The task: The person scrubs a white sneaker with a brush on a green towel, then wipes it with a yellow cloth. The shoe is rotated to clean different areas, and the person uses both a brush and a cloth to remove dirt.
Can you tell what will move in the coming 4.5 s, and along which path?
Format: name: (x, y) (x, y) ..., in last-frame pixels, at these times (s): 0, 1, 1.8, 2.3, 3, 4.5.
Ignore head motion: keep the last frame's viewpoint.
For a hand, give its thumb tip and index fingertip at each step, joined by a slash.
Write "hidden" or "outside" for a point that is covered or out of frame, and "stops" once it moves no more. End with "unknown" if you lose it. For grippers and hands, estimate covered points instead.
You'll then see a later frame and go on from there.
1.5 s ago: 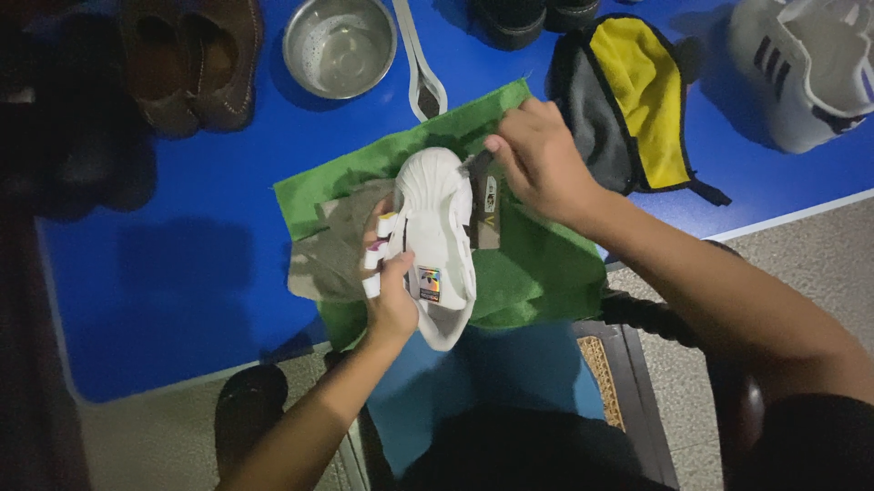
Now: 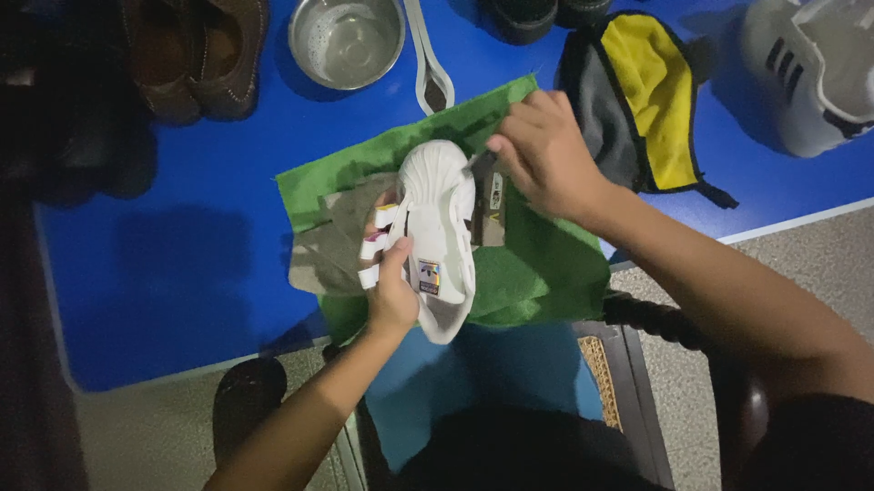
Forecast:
white sneaker with velcro straps: (436, 240) (439, 243) (434, 245) (424, 239) (437, 241) (451, 251)
thin black brush: (485, 158) (494, 149) (493, 144) (492, 150) (490, 165) (484, 181)
left hand: (402, 238)/(386, 195) (408, 238)/(392, 209) (396, 233)/(404, 208) (402, 237)/(390, 188) (429, 268)/(408, 195) (466, 285)/(445, 211)
right hand: (488, 138)/(510, 153) (500, 130)/(530, 151) (493, 126)/(528, 136) (489, 133)/(525, 139) (493, 135)/(528, 152) (475, 152)/(512, 162)

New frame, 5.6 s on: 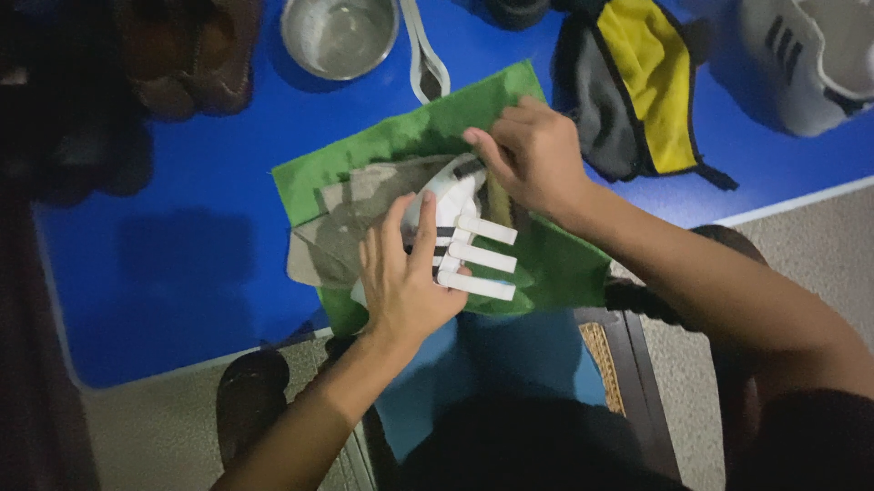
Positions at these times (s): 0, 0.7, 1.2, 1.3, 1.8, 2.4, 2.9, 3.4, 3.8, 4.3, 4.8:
white sneaker with velcro straps: (445, 235) (445, 235) (446, 235) (444, 236) (447, 235) (448, 235) (446, 234) (444, 233) (443, 234) (440, 236) (463, 242)
thin black brush: (474, 165) (482, 157) (479, 159) (458, 174) (467, 165) (468, 167) (473, 164) (474, 159) (469, 168) (476, 159) (491, 176)
right hand: (468, 133)/(511, 158) (464, 126)/(507, 145) (460, 127)/(501, 147) (442, 146)/(476, 161) (452, 135)/(491, 157) (460, 136)/(499, 157) (466, 134)/(501, 159) (474, 129)/(513, 154) (470, 138)/(508, 160) (470, 125)/(508, 146) (472, 142)/(524, 148)

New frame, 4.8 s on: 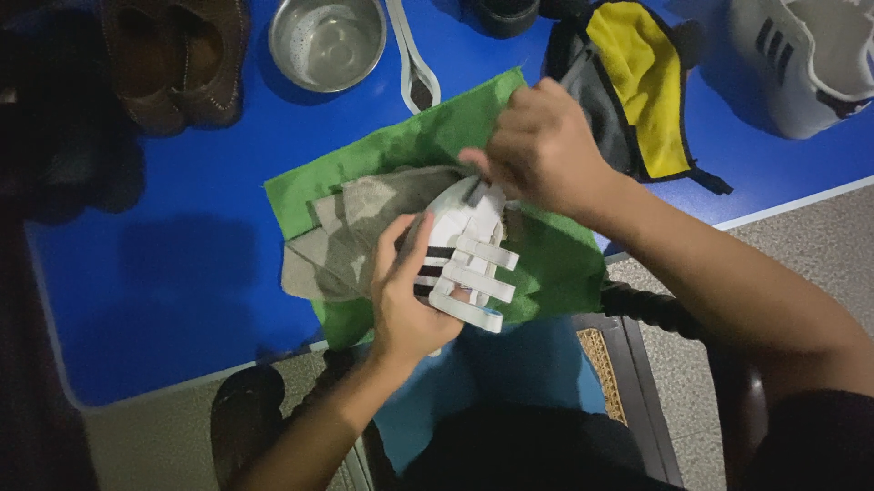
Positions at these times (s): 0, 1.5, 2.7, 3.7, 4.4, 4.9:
white sneaker with velcro straps: (453, 256) (424, 232) (444, 280) (428, 253) stops
thin black brush: (481, 188) (443, 181) (484, 230) (481, 222) (482, 195) (479, 207)
left hand: (458, 285)/(430, 214) (449, 257)/(396, 196) (429, 279)/(439, 252) (415, 243)/(428, 233) (416, 241)/(425, 233) (428, 240)/(426, 233)
right hand: (460, 155)/(513, 160) (451, 181)/(474, 204) (449, 218)/(494, 212) (453, 196)/(494, 196) (457, 168)/(496, 175) (454, 184)/(492, 183)

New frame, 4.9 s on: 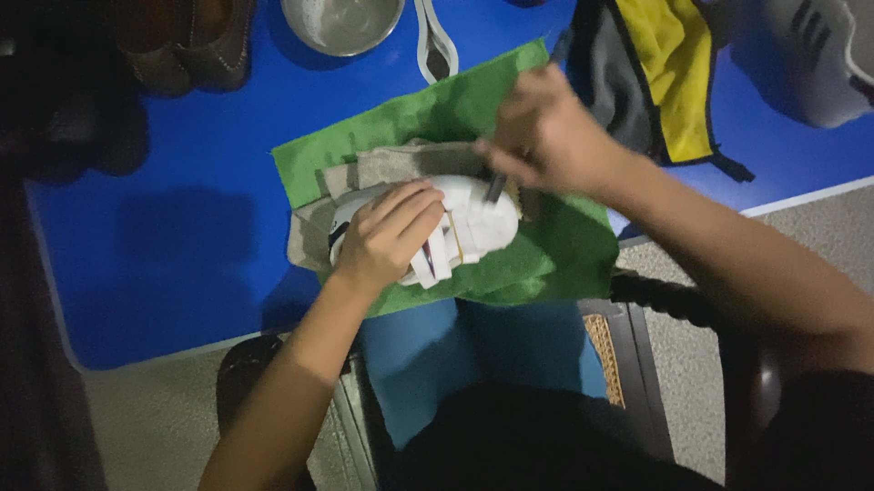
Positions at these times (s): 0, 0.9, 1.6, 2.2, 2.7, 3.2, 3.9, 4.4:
white sneaker with velcro straps: (442, 229) (441, 223) (436, 216) (434, 215) (431, 211) stops
thin black brush: (500, 180) (494, 192) (497, 190) (487, 194) (481, 197) (483, 201) (501, 163) (500, 158)
left hand: (447, 211)/(444, 204) (434, 206)/(438, 201) (424, 197)/(431, 194) (418, 197)/(430, 187) (429, 213)/(429, 185) (433, 191)/(434, 184) (430, 208)/(430, 190) (424, 207)/(426, 189)
right hand: (476, 154)/(514, 155) (470, 161)/(509, 171) (473, 158)/(516, 163) (461, 159)/(505, 164) (456, 156)/(505, 167) (459, 159)/(497, 171) (481, 123)/(525, 131) (485, 108)/(530, 129)

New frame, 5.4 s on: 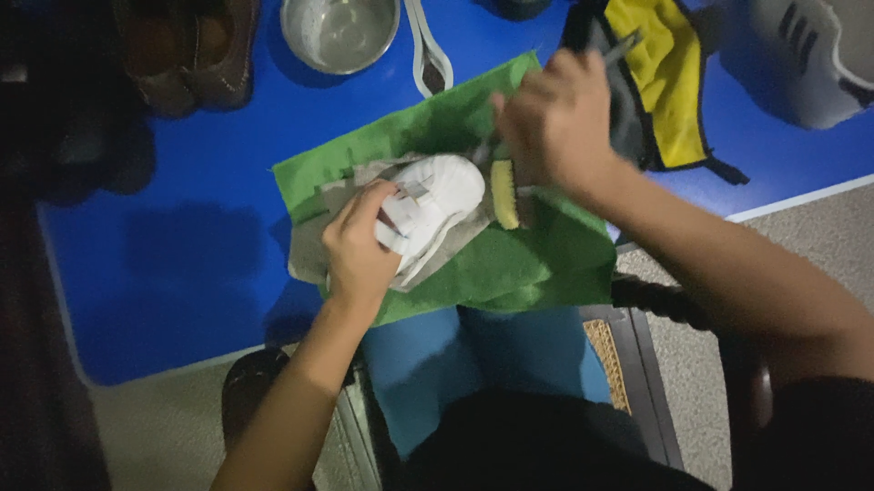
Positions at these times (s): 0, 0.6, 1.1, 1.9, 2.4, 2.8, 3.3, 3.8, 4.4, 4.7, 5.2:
white sneaker with velcro straps: (417, 215) (391, 210) (381, 194) (398, 195) (406, 196) (442, 237) (429, 238) (375, 188) (387, 197) (373, 234) (400, 194)
thin black brush: (492, 143) (498, 108) (532, 104) stops
yellow and grey cloth: (645, 82) (645, 82) (617, 109) (642, 91) (720, 83) (451, 145) (384, 172) (485, 154) (392, 132) (352, 182) (517, 71)
left hand: (393, 216)/(394, 188) (351, 206)/(360, 175) (341, 181)/(341, 177) (366, 220)/(357, 188) (381, 215)/(364, 194) (412, 236)/(409, 227) (388, 220)/(381, 193) (339, 200)/(329, 164) (355, 216)/(334, 183) (327, 203)/(323, 170) (349, 180)/(341, 172)
right hand: (492, 96)/(527, 120) (520, 95)/(543, 113) (608, 45)/(602, 45) (667, 29)/(673, 20) outside (499, 106)/(468, 77) (449, 147)/(426, 151) (558, 44)/(547, 65) (478, 140)/(440, 126) (465, 190)/(414, 200) (543, 94)/(539, 40)

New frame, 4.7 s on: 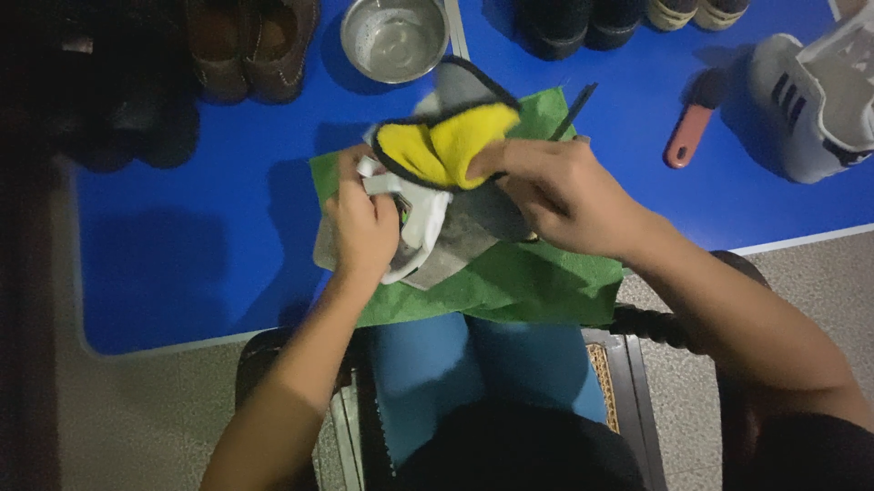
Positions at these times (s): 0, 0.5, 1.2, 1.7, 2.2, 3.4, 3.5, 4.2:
white sneaker with velcro straps: (412, 218) (444, 182) (436, 183) (441, 235) (459, 213) (472, 240) (472, 237) (475, 245)
yellow and grey cloth: (451, 136) (580, 76) (572, 114) (483, 171) (538, 125) (523, 144) (522, 142) (517, 149)
left hand: (375, 184)/(375, 154) (401, 163)/(393, 156) (396, 171)/(394, 163) (398, 175)/(400, 168) (438, 202)/(431, 177) (445, 237)/(445, 197) (445, 235)/(446, 192) (436, 247)/(444, 200)
right hand: (517, 175)/(472, 178) (590, 102)/(594, 55) (630, 102)/(636, 69) (509, 249)/(484, 232) (520, 170)/(521, 148) (483, 223)/(500, 210) (484, 207)/(490, 197) (513, 210)/(504, 148)

